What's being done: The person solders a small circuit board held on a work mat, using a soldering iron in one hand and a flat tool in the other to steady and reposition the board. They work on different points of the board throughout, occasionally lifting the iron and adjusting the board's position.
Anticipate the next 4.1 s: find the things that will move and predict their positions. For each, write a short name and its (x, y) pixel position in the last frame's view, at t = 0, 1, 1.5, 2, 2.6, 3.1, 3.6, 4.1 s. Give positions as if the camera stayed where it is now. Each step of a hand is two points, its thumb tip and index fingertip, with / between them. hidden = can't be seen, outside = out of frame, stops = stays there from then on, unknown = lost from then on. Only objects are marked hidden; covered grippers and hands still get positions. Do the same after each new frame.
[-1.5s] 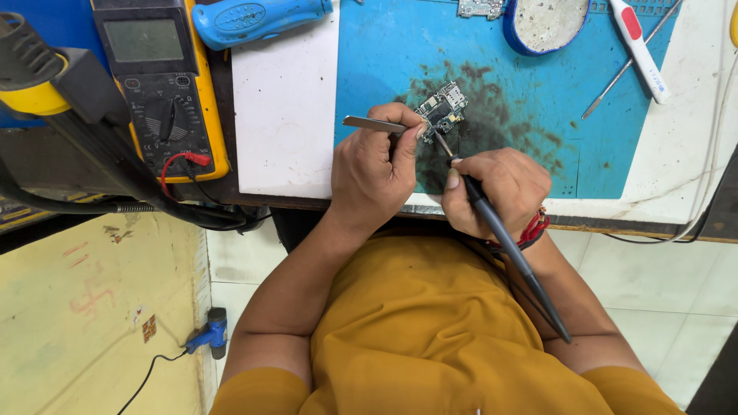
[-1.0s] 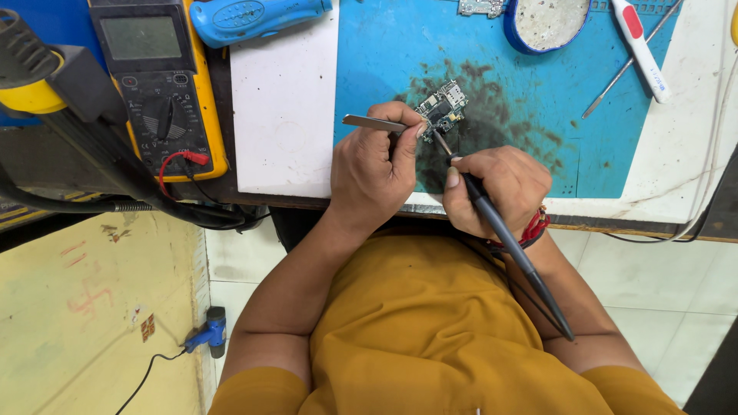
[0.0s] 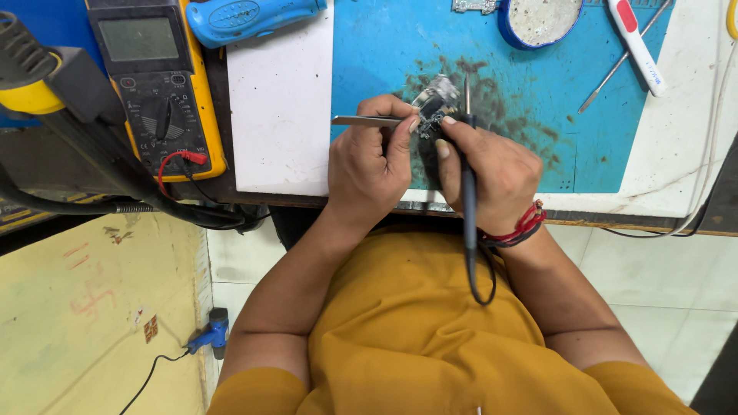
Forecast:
small circuit board: (432, 106) (416, 115) stops
dark-handled soldering iron: (469, 179) (511, 189) (510, 188) (508, 191) stops
right hand: (448, 140)/(449, 122) (467, 150)/(473, 154) (464, 149)/(472, 153) (461, 150)/(469, 155) (463, 150)/(471, 154) (461, 150)/(469, 153) (460, 152)/(469, 154) (463, 156)/(474, 156)

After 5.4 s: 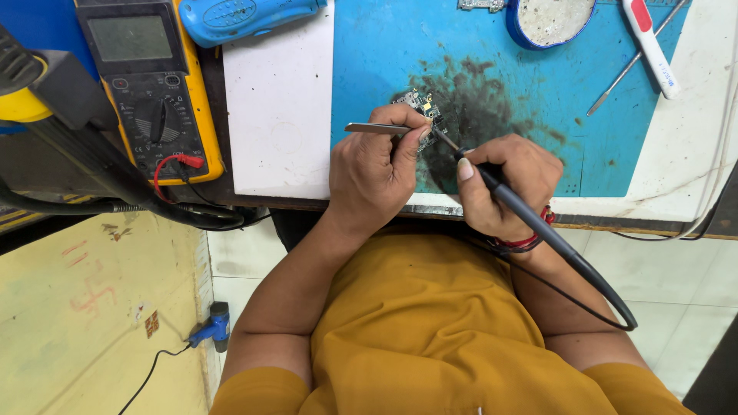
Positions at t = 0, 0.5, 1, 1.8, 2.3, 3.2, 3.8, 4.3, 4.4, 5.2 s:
small circuit board: (421, 116) (421, 116) (420, 114) (420, 114) (420, 108) (434, 106) stops
dark-handled soldering iron: (509, 197) (510, 196) (510, 194) (512, 195) (468, 176) (523, 192) stops
right hand: (465, 157)/(478, 159) (466, 156)/(480, 159) (466, 156)/(479, 159) (469, 153)/(480, 156) (445, 137)/(445, 122) (468, 151)/(473, 155) stops

